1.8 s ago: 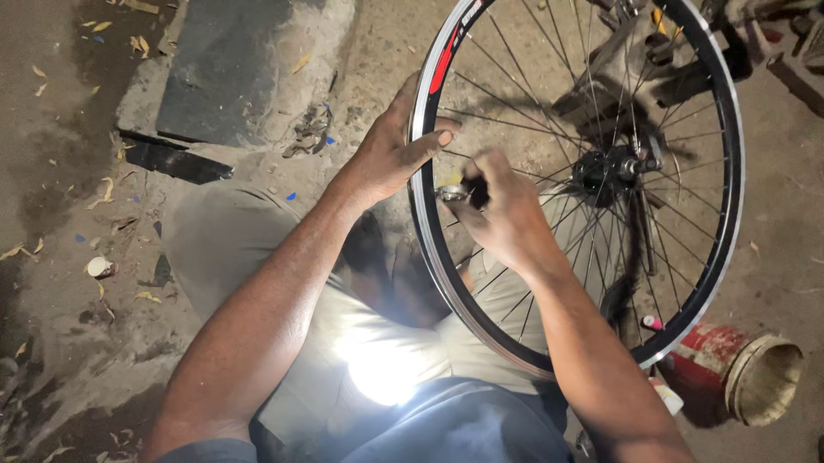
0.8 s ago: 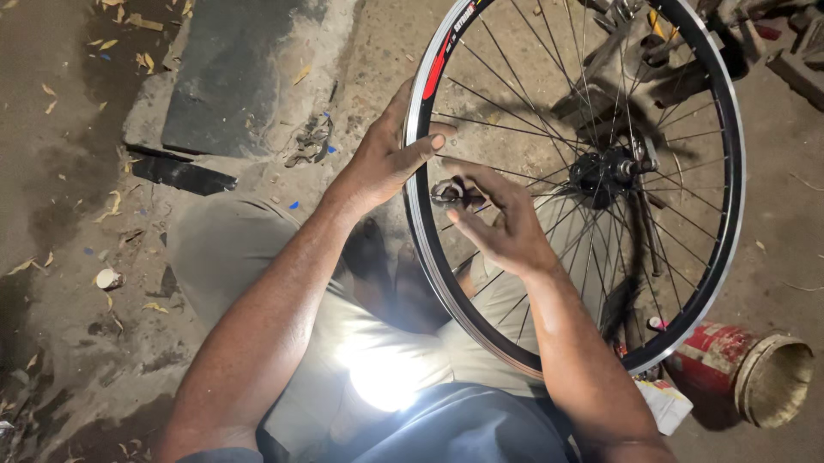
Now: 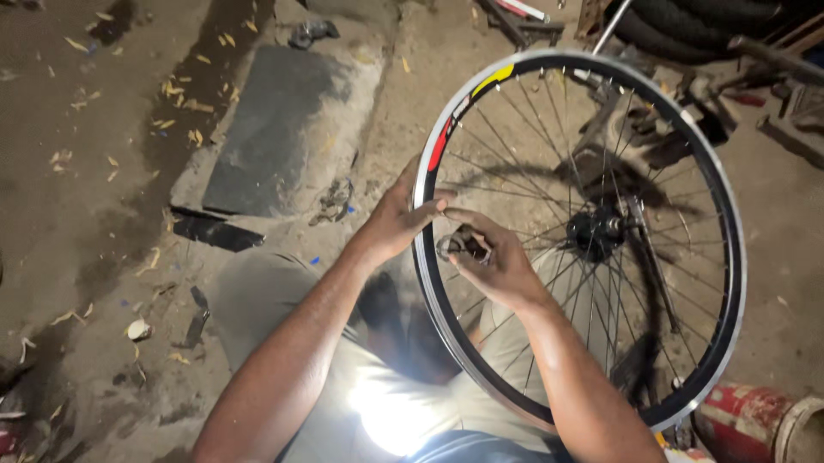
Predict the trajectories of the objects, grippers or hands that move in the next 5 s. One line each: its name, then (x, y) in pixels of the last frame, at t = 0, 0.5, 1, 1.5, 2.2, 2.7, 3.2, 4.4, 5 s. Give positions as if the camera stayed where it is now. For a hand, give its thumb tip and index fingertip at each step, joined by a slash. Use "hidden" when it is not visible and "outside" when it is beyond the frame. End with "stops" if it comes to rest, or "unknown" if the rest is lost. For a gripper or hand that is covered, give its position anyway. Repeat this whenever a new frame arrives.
black and silver spoked bicycle wheel: (590, 234) (595, 233) (594, 232) (592, 227) (581, 228) (584, 225) (587, 224) (586, 252) (575, 246)
round metal spoke wrench: (449, 246) (451, 233) (451, 224) (474, 207) (447, 242) (446, 245) (446, 243) (466, 234) (471, 240)
left hand: (443, 204)/(435, 153) (453, 202)/(437, 166) (445, 221)/(448, 205) (451, 204)/(449, 184) (450, 213)/(438, 195) (439, 215)/(431, 200) (438, 214)/(430, 198) (473, 216)/(462, 196) (453, 214)/(446, 210)
right hand: (448, 257)/(440, 215) (451, 238)/(456, 221) (447, 241)/(452, 233) (476, 226)/(475, 213) (446, 247)/(446, 244) (441, 265)/(445, 249) (437, 266)/(442, 228) (462, 247)/(461, 229) (471, 254)/(473, 237)

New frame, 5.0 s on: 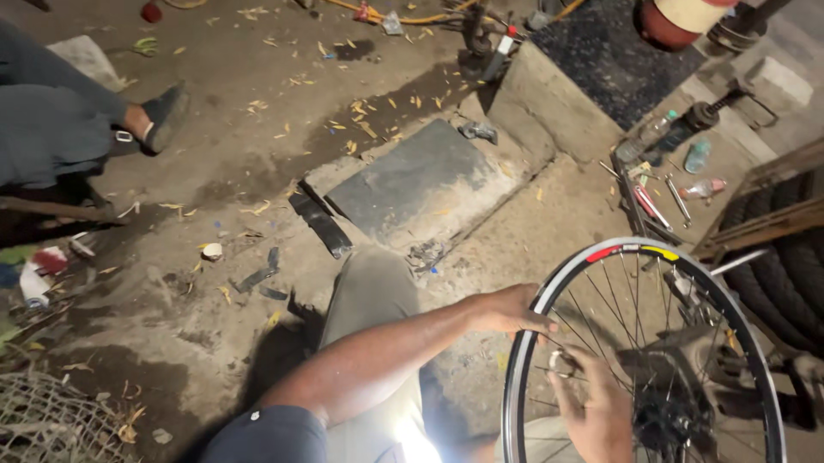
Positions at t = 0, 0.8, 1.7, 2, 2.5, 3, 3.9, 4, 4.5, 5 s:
black and silver spoked bicycle wheel: (657, 424) (657, 424) (661, 422) (659, 422) (654, 417) (660, 414) (656, 402) (657, 405) (663, 413) (661, 419)
round metal spoke wrench: (561, 363) (540, 368) (548, 367) (566, 376) (562, 350) (554, 350) (540, 349) (541, 345) (531, 356) (537, 357)
left hand: (555, 332)/(546, 326) (551, 325)/(549, 316) (558, 326)/(553, 316) (556, 330)/(542, 316) (574, 316)/(558, 301) (580, 328)/(579, 313) (561, 318)/(548, 310) (558, 320)/(541, 308) (558, 325)/(543, 311) (549, 330)/(531, 318)
right hand: (554, 374)/(565, 361) (538, 372)/(550, 364) (544, 371)/(553, 363) (557, 379)/(558, 367) (553, 362)/(570, 328) (568, 344)/(577, 335) (549, 351)/(543, 340) (544, 354)/(539, 344) (531, 363)/(536, 349) (528, 365)/(541, 357)

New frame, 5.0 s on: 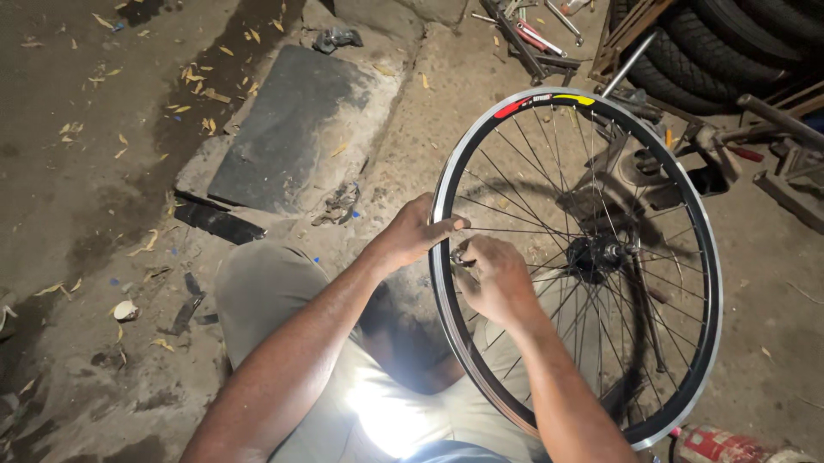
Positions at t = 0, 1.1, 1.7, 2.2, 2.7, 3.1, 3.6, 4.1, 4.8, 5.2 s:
black and silver spoked bicycle wheel: (588, 258) (592, 258) (583, 257) (577, 247) (574, 246) (575, 250) (581, 250) (579, 251) (572, 244) (572, 245)
round metal spoke wrench: (461, 257) (464, 256) (470, 231) (472, 259) (458, 257) (460, 262) (463, 261) (462, 261) (472, 275) (456, 278)
left hand: (463, 225)/(445, 219) (465, 226)/(447, 222) (470, 218)/(459, 186) (464, 216)/(449, 170) (460, 219)/(445, 172) (462, 220)/(447, 170) (461, 221)/(452, 171) (458, 220)/(448, 175) stops
right hand: (457, 268)/(465, 255) (458, 267)/(468, 252) (466, 241)/(466, 217) (468, 268)/(465, 250) (461, 266)/(474, 262) (464, 263)/(465, 243) (460, 271)/(473, 264) (458, 277)/(464, 269) (471, 292)/(472, 260) (454, 273)/(451, 270)

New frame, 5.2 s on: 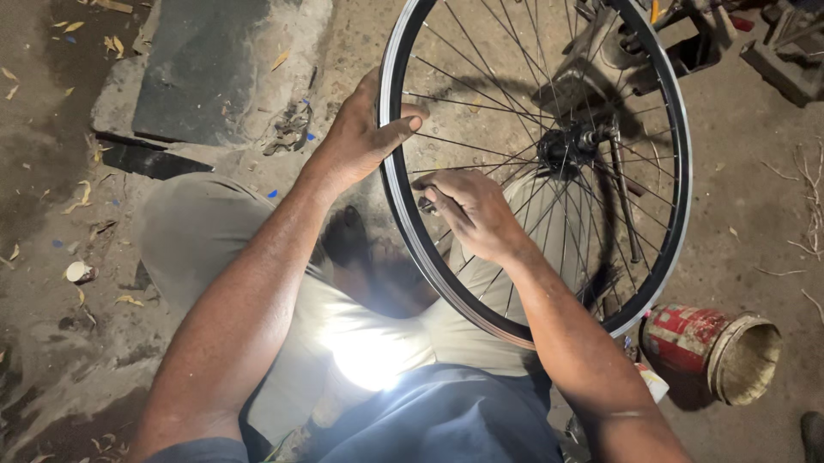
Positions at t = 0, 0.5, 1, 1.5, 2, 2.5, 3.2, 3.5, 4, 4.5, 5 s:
black and silver spoked bicycle wheel: (559, 149) (564, 150) (566, 151) (568, 149) (569, 161) (572, 162) (561, 163) (561, 161) (562, 163) (569, 168) (571, 169)
round metal spoke wrench: (427, 202) (431, 203) (433, 206) (432, 205) (419, 172) (423, 168) (425, 205) (424, 203) (434, 207) stops
left hand: (415, 127)/(402, 69) (419, 127)/(399, 69) (422, 129)/(401, 73) (420, 129)/(400, 74) (422, 142)/(394, 58) (430, 139)/(396, 61) (431, 139)/(397, 56) (423, 134)/(395, 54) (428, 140)/(398, 61) (422, 149)/(400, 65) (429, 143)/(401, 61)
right hand: (426, 196)/(422, 193) (432, 203)/(426, 183) (435, 202)/(436, 189) (434, 218)/(450, 195) (414, 188)/(417, 151) (421, 192)/(431, 181) (418, 204)/(428, 204) (423, 208)/(425, 201) (438, 225)/(438, 214) (432, 232)/(431, 200) (425, 234)/(424, 200)

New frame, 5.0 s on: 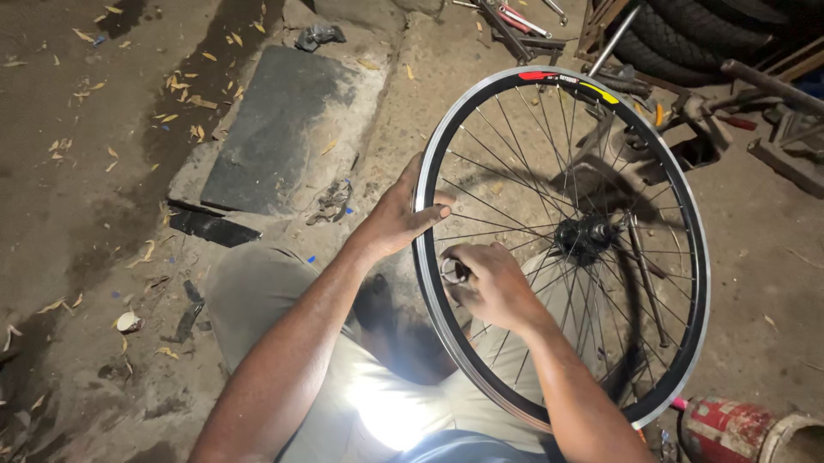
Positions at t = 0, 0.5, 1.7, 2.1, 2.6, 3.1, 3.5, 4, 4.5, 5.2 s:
black and silver spoked bicycle wheel: (577, 239) (577, 240) (561, 232) (563, 231) (568, 234) (568, 230) (566, 233) (568, 232) (556, 226) (558, 233)
round metal spoke wrench: (452, 270) (447, 270) (452, 295) (448, 299) (447, 296) (441, 293) (441, 297) (448, 263) (457, 265) (439, 274)
left hand: (452, 213)/(430, 148) (446, 215)/(428, 147) (429, 210)/(418, 140) (440, 209)/(418, 141) (439, 207)/(418, 140) (437, 204)/(415, 138) (435, 207)/(414, 141) (438, 186)/(421, 139) (436, 190)/(420, 135) (441, 194)/(426, 139)
right hand: (445, 293)/(446, 262) (453, 276)/(449, 257) (457, 304)/(450, 288) (453, 308)/(459, 300) (444, 315)/(435, 278) (442, 311)/(448, 294) (451, 317)/(459, 302) (443, 281)/(445, 269) (459, 283)/(455, 264) (447, 283)/(444, 261)

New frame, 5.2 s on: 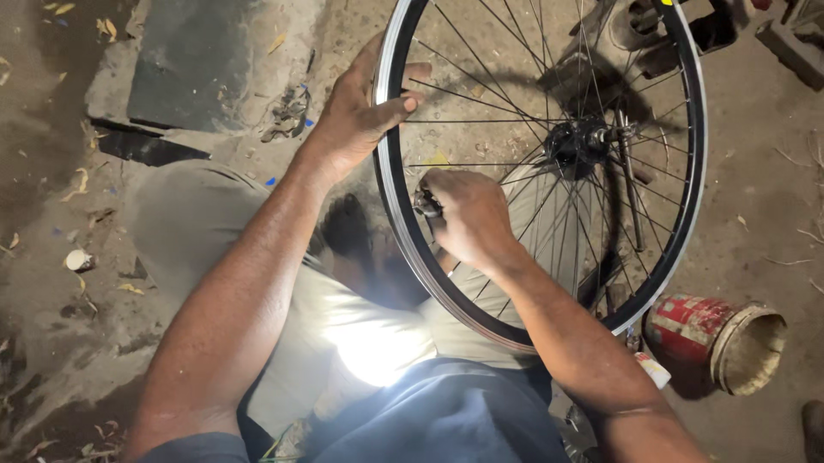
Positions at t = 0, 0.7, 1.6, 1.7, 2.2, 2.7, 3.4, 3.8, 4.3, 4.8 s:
black and silver spoked bicycle wheel: (568, 148) (570, 150) (599, 150) (597, 145) (591, 152) (585, 152) (583, 157) stops
round metal spoke wrench: (425, 203) (422, 215) (433, 174) (430, 167) (465, 173) (418, 184) (427, 188) (426, 190) (426, 193) (434, 195)
left hand: (423, 104)/(400, 28) (420, 110)/(396, 31) (434, 146)/(415, 96) (429, 143)/(412, 100) (422, 135)/(409, 80) (421, 134)/(407, 71) (425, 137)/(408, 67) stops
right hand: (434, 213)/(429, 189) (432, 223)/(439, 209) (429, 167)/(444, 150) (426, 172)/(444, 149) (449, 174)/(462, 163) (425, 187)/(423, 182) (425, 201)/(416, 176) (424, 203)/(438, 188) (433, 202)/(423, 172) (424, 188)/(435, 174)

